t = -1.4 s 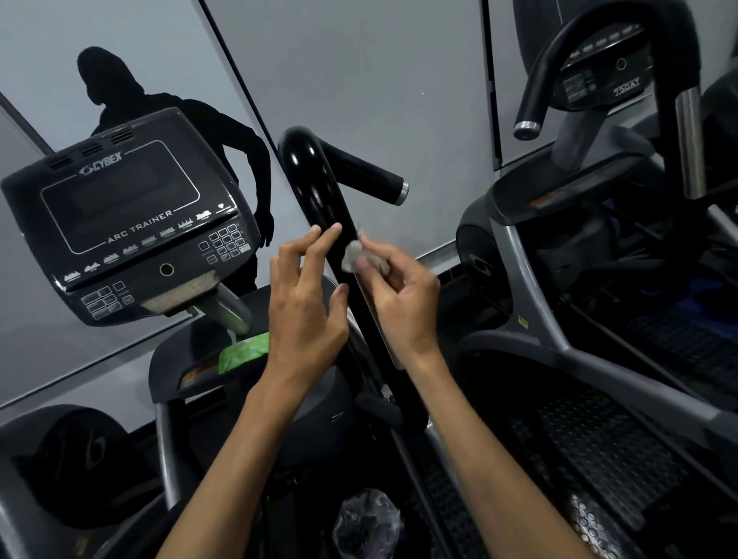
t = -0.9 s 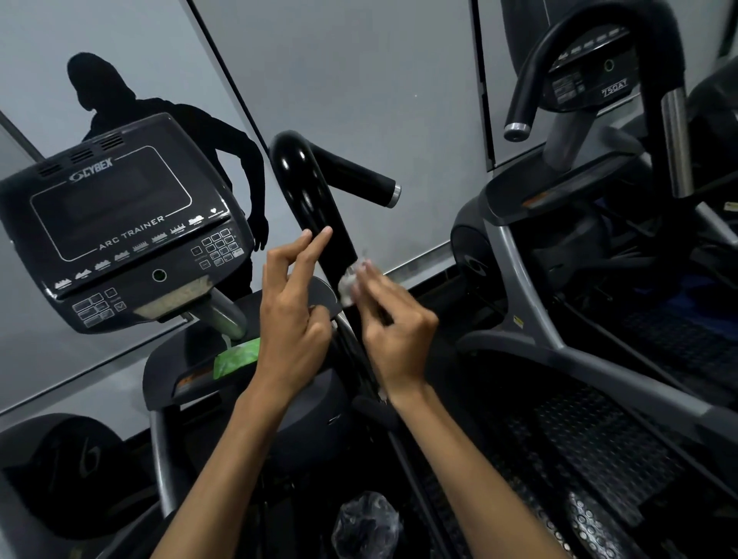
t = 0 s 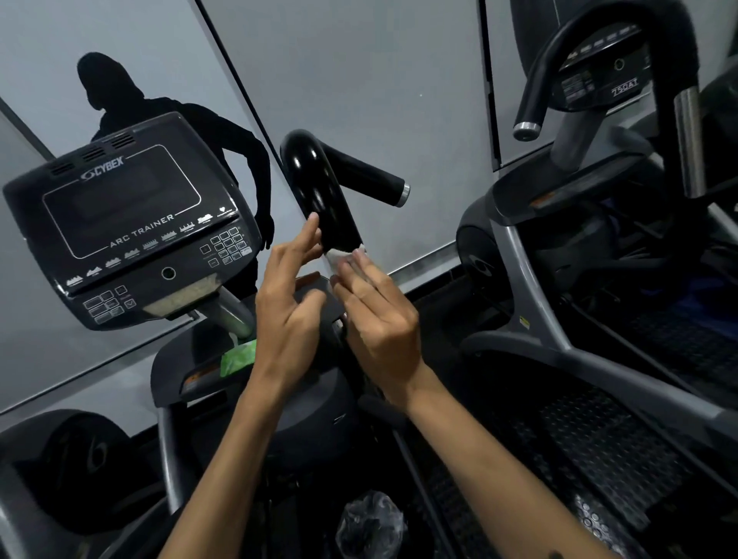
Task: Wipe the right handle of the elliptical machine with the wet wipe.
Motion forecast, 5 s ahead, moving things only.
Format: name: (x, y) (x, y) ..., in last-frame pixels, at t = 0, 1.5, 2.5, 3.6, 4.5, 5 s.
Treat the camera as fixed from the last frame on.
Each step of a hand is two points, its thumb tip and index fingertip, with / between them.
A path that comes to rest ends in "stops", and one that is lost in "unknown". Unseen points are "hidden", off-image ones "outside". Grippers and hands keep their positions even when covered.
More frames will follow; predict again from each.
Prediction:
white wet wipe: (343, 260) (365, 290) (359, 283) (380, 267) (378, 262) (367, 286)
left hand: (313, 292)/(316, 215) (357, 312)/(329, 256) (359, 320)/(332, 260) stops
right hand: (346, 284)/(344, 275) (379, 287)/(378, 268) (371, 285)/(373, 266) (379, 268)/(363, 261) (374, 256)/(352, 260) (373, 288)/(370, 271)

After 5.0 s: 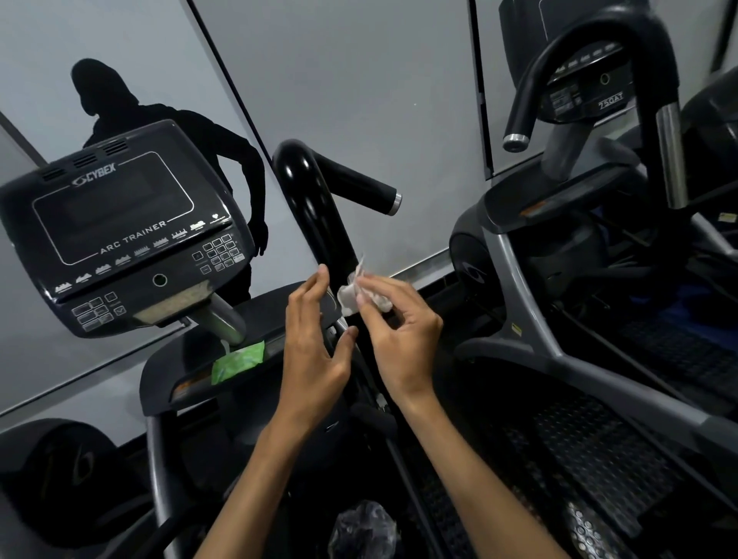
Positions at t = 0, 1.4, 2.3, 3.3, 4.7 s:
left hand: (355, 330)/(326, 270) (335, 339)/(327, 269) (328, 315)/(324, 268) (341, 317)/(340, 290) (335, 310)/(342, 289)
right hand: (364, 296)/(361, 279) (354, 308)/(351, 296) (342, 299)/(339, 292) (343, 317)/(349, 294) (404, 330)/(396, 319)

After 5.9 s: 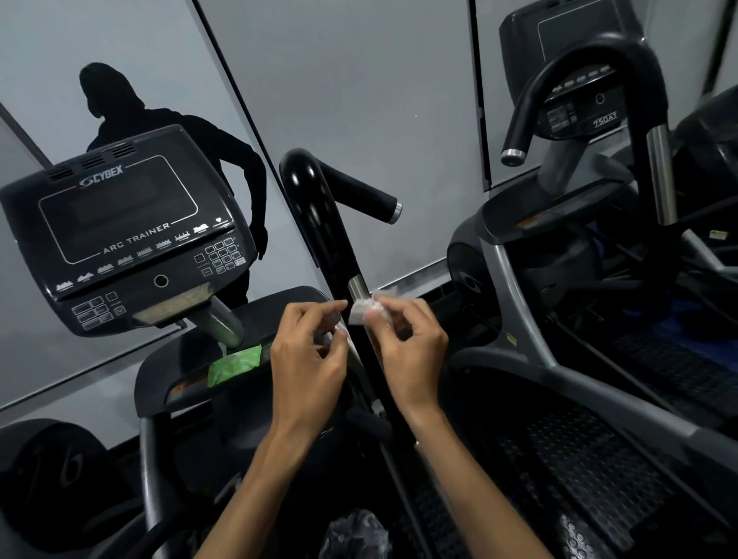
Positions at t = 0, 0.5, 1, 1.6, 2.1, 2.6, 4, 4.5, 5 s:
white wet wipe: (366, 310) (366, 285) (364, 300) (372, 303) (365, 298) (370, 317) (362, 325) (370, 311) (375, 318)
left hand: (342, 327)/(348, 301) (348, 317)/(336, 278) (348, 323)/(337, 278) (333, 323)/(339, 277) (347, 325)/(340, 277) (342, 334)/(342, 278) (337, 339)/(340, 280) (345, 341)/(343, 279) (346, 344)/(344, 279)
right hand: (370, 310)/(374, 298) (371, 286)/(369, 281) (359, 311)/(365, 299) (372, 308)/(376, 299) (361, 308)/(367, 294) (370, 326)/(374, 313) (364, 327)/(362, 318) (378, 319)/(374, 307) (383, 321)/(377, 310)

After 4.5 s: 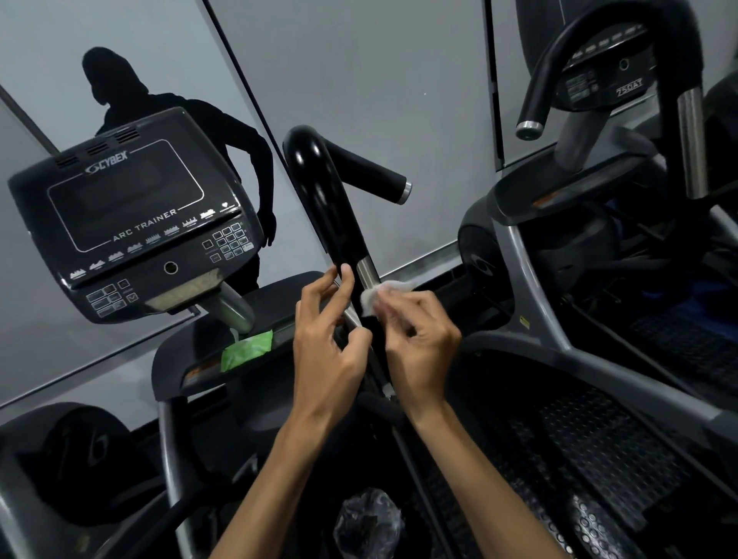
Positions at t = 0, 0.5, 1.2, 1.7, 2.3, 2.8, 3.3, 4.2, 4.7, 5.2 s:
white wet wipe: (379, 295) (384, 302) (382, 297) (387, 283) (388, 299) (390, 310) (375, 314) (380, 316) (403, 325) (382, 321)
left hand: (354, 327)/(351, 263) (355, 329)/(352, 263) (358, 327)/(345, 270) (358, 326)/(345, 271) (358, 327)/(345, 270) (360, 327)/(347, 270) (348, 332)/(346, 269) (335, 343)/(346, 270) (368, 342)/(355, 295) (358, 373)/(360, 315)
right hand: (388, 304)/(383, 291) (393, 305)/(387, 295) (387, 299)/(385, 286) (384, 289)/(378, 285) (384, 311)/(387, 296) (390, 309)/(391, 298) (380, 320)/(379, 308) (383, 319)/(384, 313) (402, 332)/(403, 315) (379, 331)/(379, 317)

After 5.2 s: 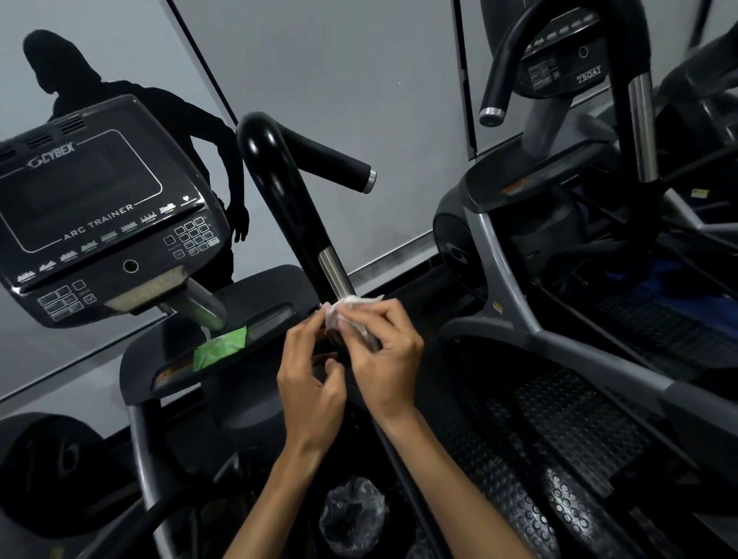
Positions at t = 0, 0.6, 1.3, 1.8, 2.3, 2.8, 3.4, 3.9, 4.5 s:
white wet wipe: (348, 311) (356, 309) (357, 310) (355, 331) (368, 326) (357, 316) (375, 336) (358, 313) (369, 326)
left hand: (327, 364)/(326, 306) (331, 357)/(331, 307) (335, 346)/(329, 306) (329, 351)/(328, 304) (328, 353)/(327, 305) (327, 366)/(330, 308) (327, 365)/(323, 307) (331, 366)/(336, 311) (334, 364)/(334, 308)
right hand: (346, 321)/(345, 307) (362, 316)/(359, 303) (361, 317)/(358, 306) (360, 334)/(359, 323) (372, 326)/(367, 318) (358, 322)/(357, 312) (377, 340)/(375, 330) (358, 320)/(359, 307) (368, 332)/(366, 316)

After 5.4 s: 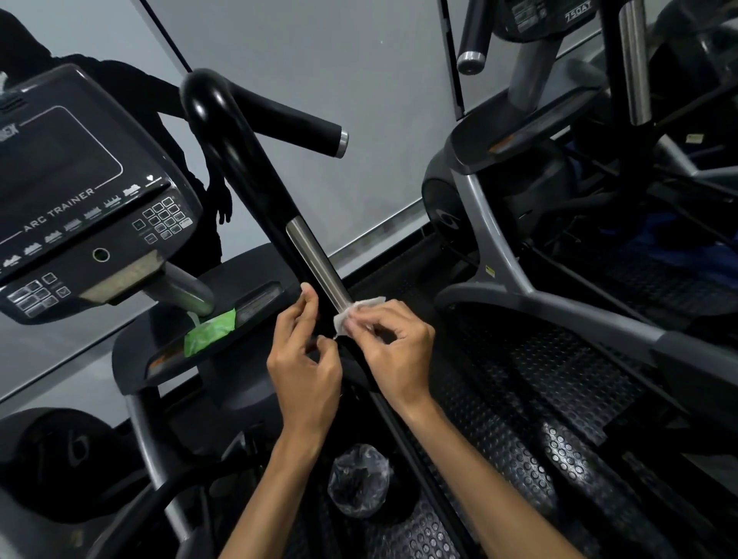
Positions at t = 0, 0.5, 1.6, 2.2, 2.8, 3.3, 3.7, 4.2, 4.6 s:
white wet wipe: (355, 315) (360, 322) (352, 333) (368, 329) (356, 317) (368, 322) (370, 332) (350, 317) (328, 321)
left hand: (319, 337)/(305, 283) (317, 337)/(304, 281) (327, 346)/(304, 283) (332, 360)/(324, 310) (342, 364)/(326, 313) (344, 370)/(327, 311) (339, 376)/(325, 311) (344, 374)/(324, 310) (327, 341)/(310, 318)
right hand: (351, 320)/(350, 314) (357, 325)/(358, 320) (354, 339)/(357, 329) (370, 336)/(366, 326) (362, 326)/(359, 314) (375, 325)/(370, 313) (371, 340)/(371, 331) (354, 322)/(354, 311) (344, 326)/(341, 310)

